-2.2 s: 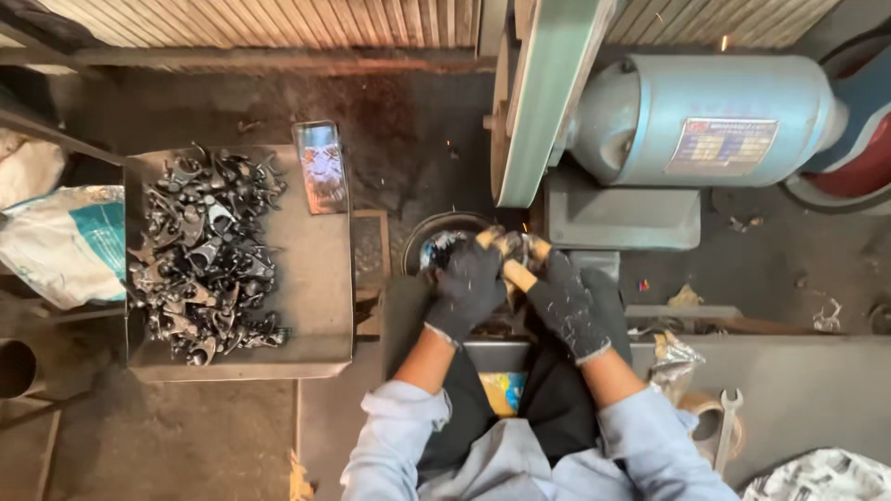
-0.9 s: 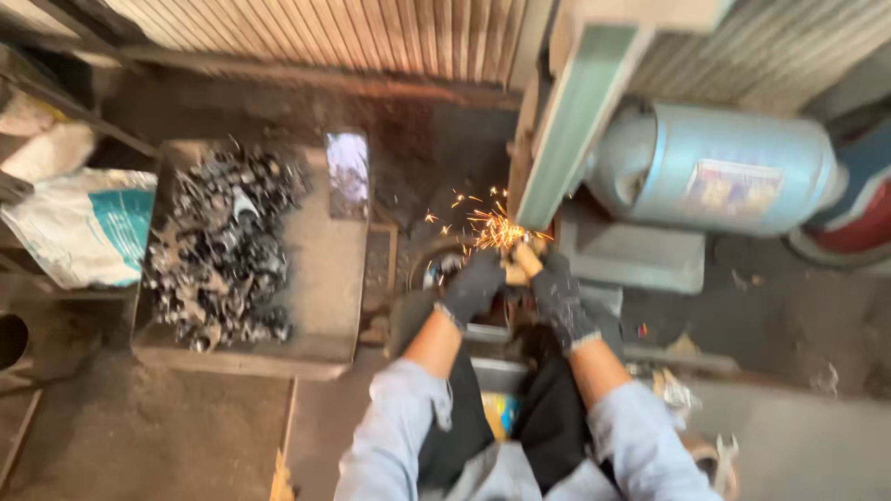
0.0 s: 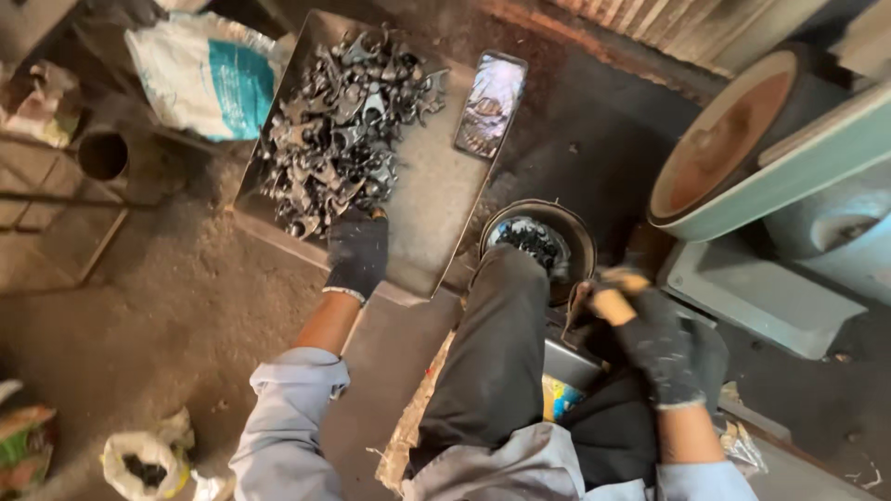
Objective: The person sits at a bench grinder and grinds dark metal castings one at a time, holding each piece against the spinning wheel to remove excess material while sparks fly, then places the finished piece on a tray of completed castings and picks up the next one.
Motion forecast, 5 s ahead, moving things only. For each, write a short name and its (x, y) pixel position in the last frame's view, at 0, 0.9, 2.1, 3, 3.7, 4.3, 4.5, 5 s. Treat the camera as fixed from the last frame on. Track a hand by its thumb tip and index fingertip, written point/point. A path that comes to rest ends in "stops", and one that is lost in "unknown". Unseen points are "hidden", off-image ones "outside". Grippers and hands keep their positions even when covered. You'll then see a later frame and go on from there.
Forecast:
dark metal fork casting: hidden (635, 255) (630, 279) (627, 272) (638, 240) (645, 254) (638, 232) (648, 262)
left hand: (393, 227)/(374, 206) (643, 265)/(626, 252) (615, 289)/(605, 269) (615, 284)/(613, 263) (635, 250)/(630, 243) (643, 248)/(651, 241) (640, 244)/(646, 246) (644, 277)/(646, 257)
right hand: (604, 297)/(604, 279) (656, 248)/(621, 261) (655, 279)/(664, 270) (638, 281)/(637, 268) (645, 233)/(638, 235) (660, 253)/(653, 244) (654, 240)/(637, 239) (652, 276)/(654, 269)

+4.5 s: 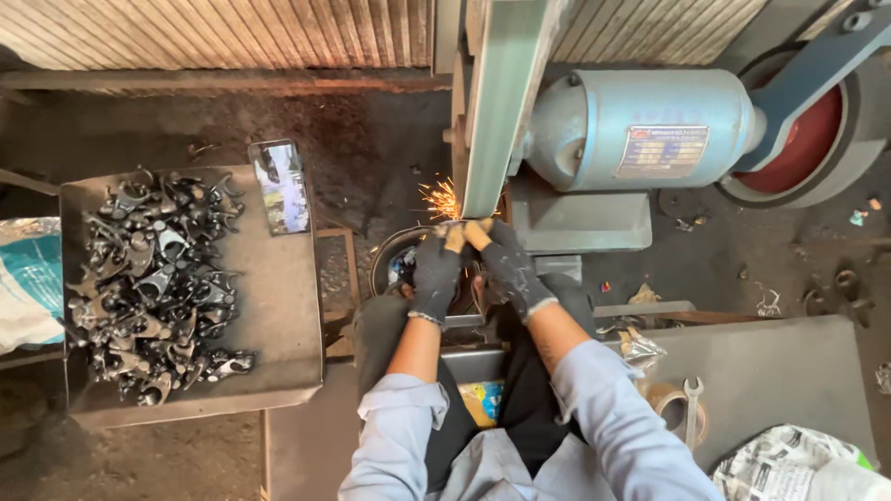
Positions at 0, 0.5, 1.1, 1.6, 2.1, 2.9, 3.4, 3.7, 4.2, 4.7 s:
dark metal fork casting: (462, 227) (485, 245) (474, 234) (484, 284) (474, 234) (472, 230) (498, 226) (463, 278) hidden hidden
dark metal fork casting: (230, 365) (230, 365) (230, 365) (230, 365) (230, 365) (230, 365) (230, 365) (244, 352) (270, 329) (484, 326)
left hand: (469, 236)/(477, 233) (491, 259)/(485, 241) (465, 223)/(484, 221) (508, 306)/(490, 266) (473, 221)/(487, 219) (484, 245)/(484, 239) (501, 241)/(498, 233) (261, 338)/(262, 331) (299, 330)/(278, 320) (473, 320)/(458, 309)
right hand: (475, 227)/(466, 233) (491, 256)/(491, 249) (464, 248)/(458, 227) (495, 297)/(480, 275) (463, 249)/(463, 229) (478, 236)/(475, 244) (516, 214)/(512, 211) (478, 281)/(477, 265) (437, 354)/(435, 327) (490, 296)/(481, 303)

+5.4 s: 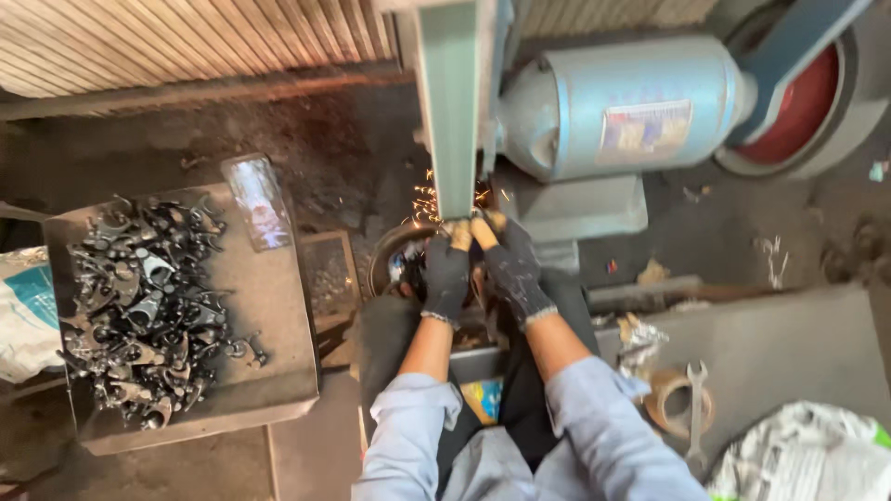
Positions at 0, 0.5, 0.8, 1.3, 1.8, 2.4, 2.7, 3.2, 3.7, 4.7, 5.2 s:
dark metal fork casting: (466, 225) (492, 218) (469, 254) (458, 229) (463, 235) (474, 233) (474, 269) (462, 243) (478, 282) (454, 241) (478, 224)
left hand: (458, 234)/(459, 229) (491, 239)/(492, 226) (468, 260)/(464, 245) (470, 238)/(462, 233) (457, 239)/(463, 228) (487, 249)/(480, 235) (484, 289)/(480, 253) (467, 259)/(472, 237) (487, 298)/(476, 261) (469, 247)/(476, 240) (490, 222)/(501, 226)
right hand: (470, 225)/(468, 223) (506, 225)/(509, 203) (477, 242)/(483, 223) (461, 213)/(453, 222) (467, 229)/(460, 229) (484, 240)/(482, 235) (476, 273)/(465, 262) (451, 267)/(446, 236) (482, 288)/(485, 267) (458, 232)/(449, 238) (491, 199)/(494, 218)

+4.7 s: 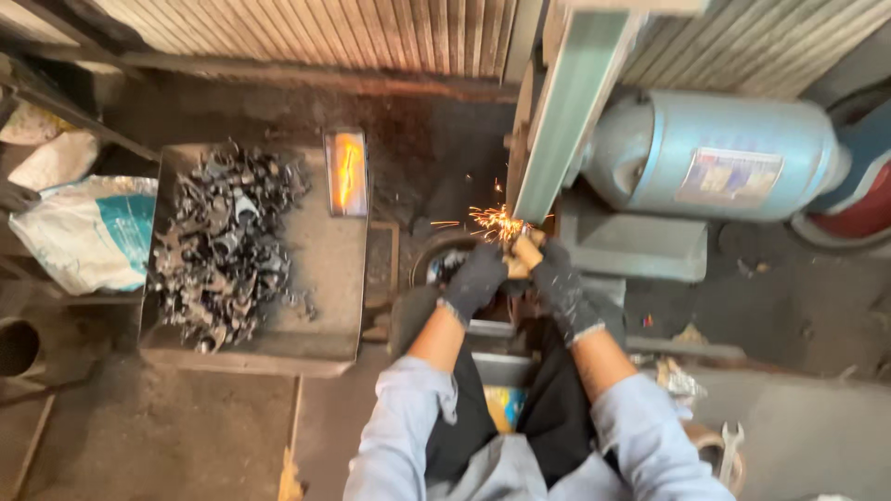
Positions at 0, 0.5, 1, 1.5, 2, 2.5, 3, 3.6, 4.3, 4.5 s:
dark metal fork casting: (517, 246) (551, 235) hidden hidden hidden hidden hidden hidden hidden hidden
dark metal fork casting: hidden hidden (303, 301) (487, 296) (513, 235) (530, 234) (529, 267) (524, 234) (513, 231) (544, 234)
left hand: (524, 259)/(531, 254) (552, 238)/(561, 245) (319, 309)/(289, 307) (477, 309)/(465, 303) (515, 237)/(509, 240) (531, 238)/(520, 234) (526, 274)/(520, 260) (523, 249)/(512, 244) (513, 228)/(512, 225) (541, 238)/(541, 233)
right hand: (520, 240)/(509, 245) (559, 216)/(558, 235) (499, 313)/(498, 290) (502, 306)/(488, 300) (518, 229)/(505, 236) (540, 239)/(539, 238) (535, 265)/(546, 244) (530, 219)/(516, 237) (523, 234)/(519, 236) (557, 234)/(544, 235)

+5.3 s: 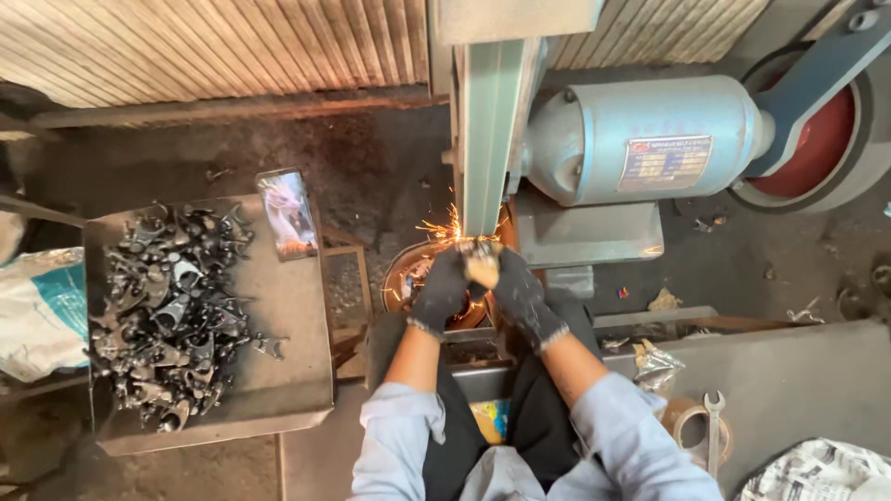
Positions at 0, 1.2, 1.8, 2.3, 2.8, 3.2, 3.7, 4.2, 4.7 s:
dark metal fork casting: (479, 252) (478, 253) (471, 249) (503, 237) hidden hidden hidden hidden hidden
dark metal fork casting: (267, 345) (267, 345) (267, 345) (267, 345) (382, 321) (475, 302) (466, 250) (495, 237) (488, 262)
left hand: (477, 269)/(488, 250) (471, 264)/(485, 257) (484, 272)/(487, 259) (513, 241)/(521, 241) (287, 321)/(278, 318) (470, 313)/(456, 302) (477, 249)/(475, 245) (490, 241)/(489, 232) (486, 275)/(478, 258)
right hand: (469, 264)/(467, 246) (467, 282)/(468, 263) (479, 256)/(477, 254) (514, 222)/(503, 225) (447, 357)/(441, 325) (481, 305)/(468, 302) (479, 238)/(463, 246) (503, 239)/(498, 238) (490, 256)/(486, 250)

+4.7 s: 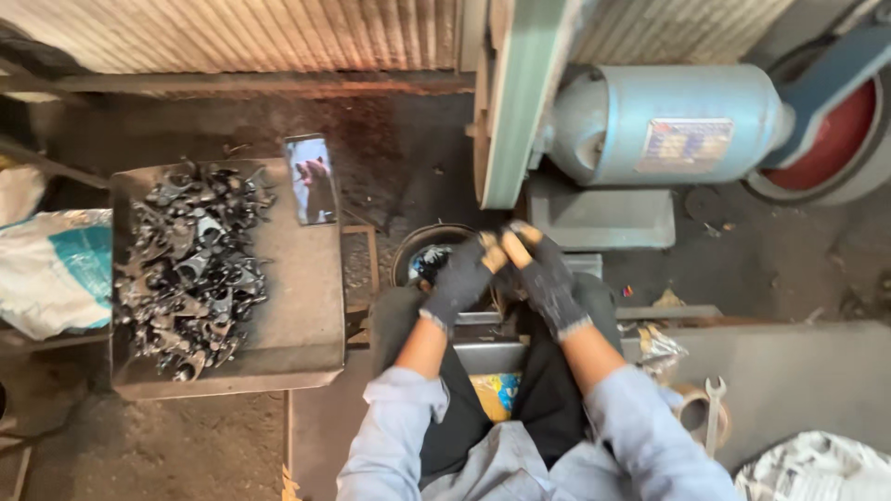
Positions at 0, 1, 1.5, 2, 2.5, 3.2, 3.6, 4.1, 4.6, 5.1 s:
dark metal fork casting: (501, 239) (498, 223) (518, 223) (504, 231) (504, 254) (495, 226) (494, 249) (492, 236) (507, 219) hidden
left hand: (498, 253)/(490, 238) (491, 233)/(496, 225) (524, 239)/(516, 236) (496, 223)/(519, 230) (491, 277)/(496, 244) (498, 225)/(518, 228) (509, 269)/(518, 241) (504, 270)/(510, 267) (506, 229)/(499, 218) (543, 365)/(529, 301)
right hand: (503, 233)/(499, 229) (501, 223)/(491, 226) (525, 234)/(524, 228) (491, 259)/(488, 235) (493, 273)/(490, 256) (480, 241)/(483, 224) (498, 257)/(489, 252) (499, 231)/(482, 235) (536, 216)/(536, 205) (470, 311)/(465, 285)

